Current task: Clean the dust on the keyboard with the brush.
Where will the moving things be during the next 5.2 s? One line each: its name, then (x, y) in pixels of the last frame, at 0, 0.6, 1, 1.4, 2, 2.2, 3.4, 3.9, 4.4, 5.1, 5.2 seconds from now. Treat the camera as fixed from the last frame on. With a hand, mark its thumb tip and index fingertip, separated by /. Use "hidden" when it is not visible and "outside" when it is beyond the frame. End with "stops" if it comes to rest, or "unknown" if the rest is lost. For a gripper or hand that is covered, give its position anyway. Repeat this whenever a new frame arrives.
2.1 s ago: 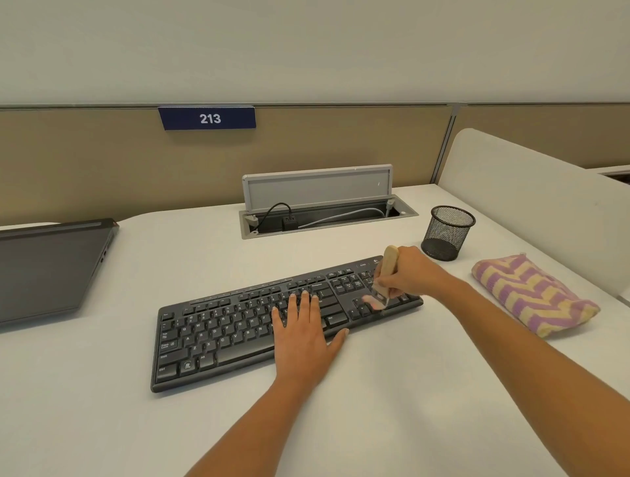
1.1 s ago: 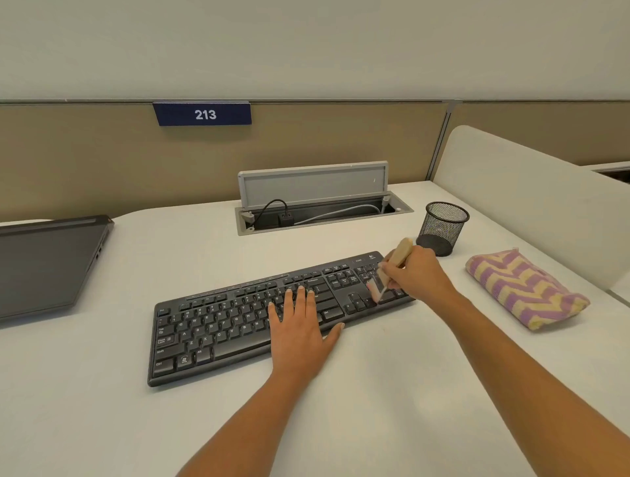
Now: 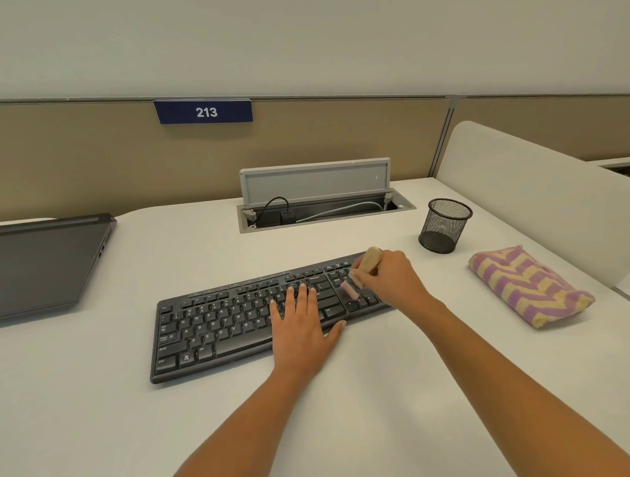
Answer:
small wooden-handled paint brush: (360, 274) (366, 294) (359, 279) (367, 293) (396, 291) (410, 282) (370, 279) (374, 290) (373, 276) (367, 276) (373, 276)
right hand: (353, 265)/(355, 269) (360, 284)/(369, 288) (354, 270)/(354, 276) (359, 285)/(366, 287) (392, 290)/(387, 288) (404, 278)/(403, 279) (367, 272)/(363, 274) (373, 280)/(372, 282) (369, 263)/(368, 266) (364, 272)/(362, 274) (370, 269)/(368, 271)

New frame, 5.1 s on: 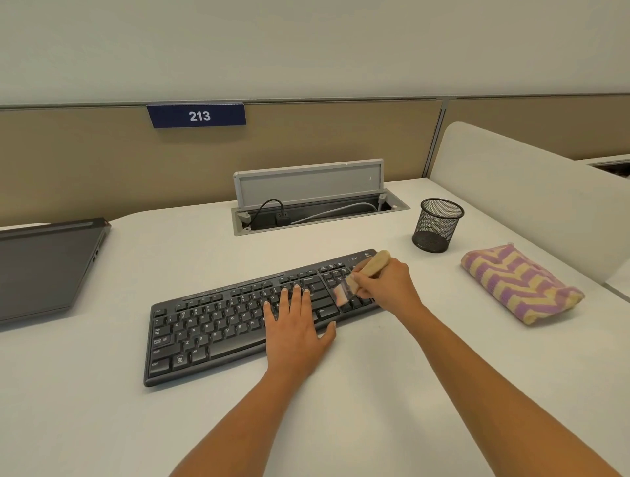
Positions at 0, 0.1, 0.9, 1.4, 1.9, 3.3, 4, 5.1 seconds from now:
small wooden-handled paint brush: (359, 276) (366, 276) (391, 273) (404, 281) (415, 285) (390, 230) (418, 257) (384, 230)
left hand: (332, 316)/(304, 283) (332, 316)/(304, 282) (332, 316)/(304, 283) (332, 317)/(305, 283) (334, 316)/(307, 282) (372, 303)/(340, 272) stops
right hand: (356, 272)/(354, 274) (363, 269)/(361, 271) (385, 271)/(387, 271) (399, 276)/(397, 275) (410, 280)/(411, 279) (392, 218)/(399, 224) (415, 249)/(424, 248) (384, 220)/(384, 226)

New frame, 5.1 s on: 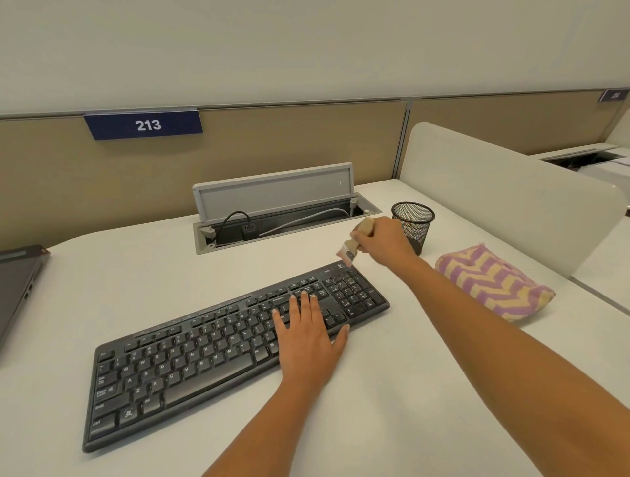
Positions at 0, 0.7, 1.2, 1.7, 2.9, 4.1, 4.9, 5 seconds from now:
small wooden-handled paint brush: (355, 241) (379, 276) (391, 271) (343, 247) (349, 251) (366, 261) (356, 271) (363, 280)
right hand: (354, 231)/(355, 236) (371, 262)/(380, 267) (387, 252)/(390, 264) (342, 236)/(345, 245) (350, 249)/(344, 246) (363, 248)/(370, 256) (349, 268)/(350, 267) (355, 276)/(356, 274)

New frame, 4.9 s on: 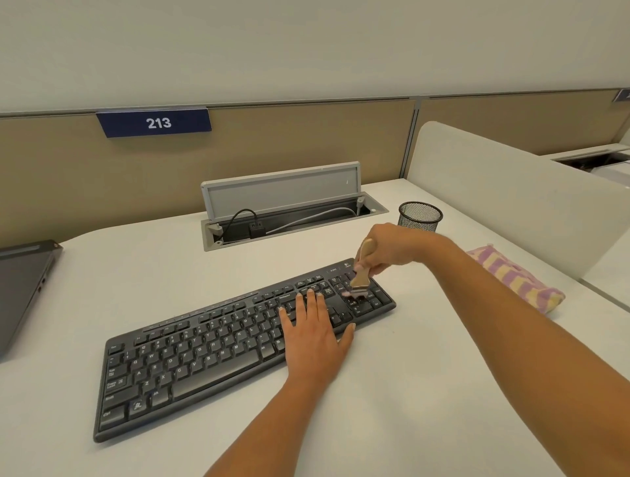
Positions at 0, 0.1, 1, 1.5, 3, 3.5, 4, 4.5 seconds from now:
small wooden-handled paint brush: (362, 269) (370, 279) (362, 242) (366, 266) (367, 266) (369, 263) (345, 253) (355, 272)
right hand: (356, 266)/(356, 265) (361, 275)/(362, 272) (363, 226)/(367, 238) (359, 249)/(363, 261) (363, 250)/(369, 258) (360, 239)/(366, 253) (339, 239)/(347, 245) (346, 248)/(354, 258)

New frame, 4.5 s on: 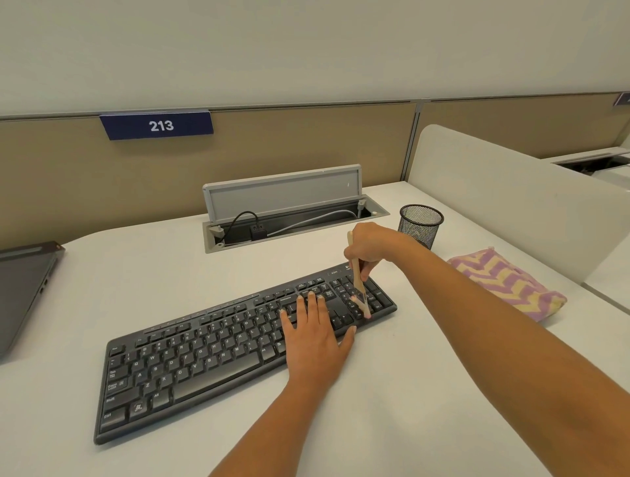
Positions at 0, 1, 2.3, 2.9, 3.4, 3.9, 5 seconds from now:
small wooden-handled paint brush: (356, 274) (357, 272) (377, 246) (352, 260) (342, 265) (341, 265) (350, 270)
right hand: (347, 251)/(355, 261) (351, 253)/(355, 265) (366, 242)/(375, 236) (343, 258)/(355, 242) (333, 263)/(348, 243) (334, 265)/(349, 253) (339, 268)/(351, 252)

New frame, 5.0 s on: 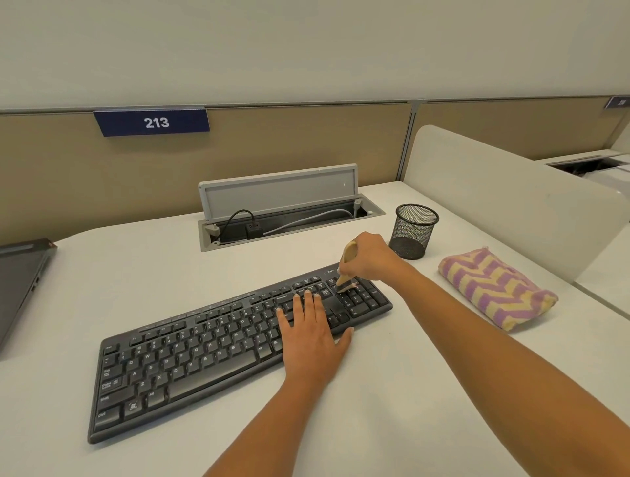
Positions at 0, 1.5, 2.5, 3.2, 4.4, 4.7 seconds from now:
small wooden-handled paint brush: (346, 269) (350, 277) (348, 278) (334, 251) (390, 274) (359, 245)
right hand: (336, 267)/(348, 251) (341, 275)/(354, 261) (342, 266)/(347, 270) (336, 244)/(337, 244) (383, 253)/(388, 261) (354, 232)/(364, 242)

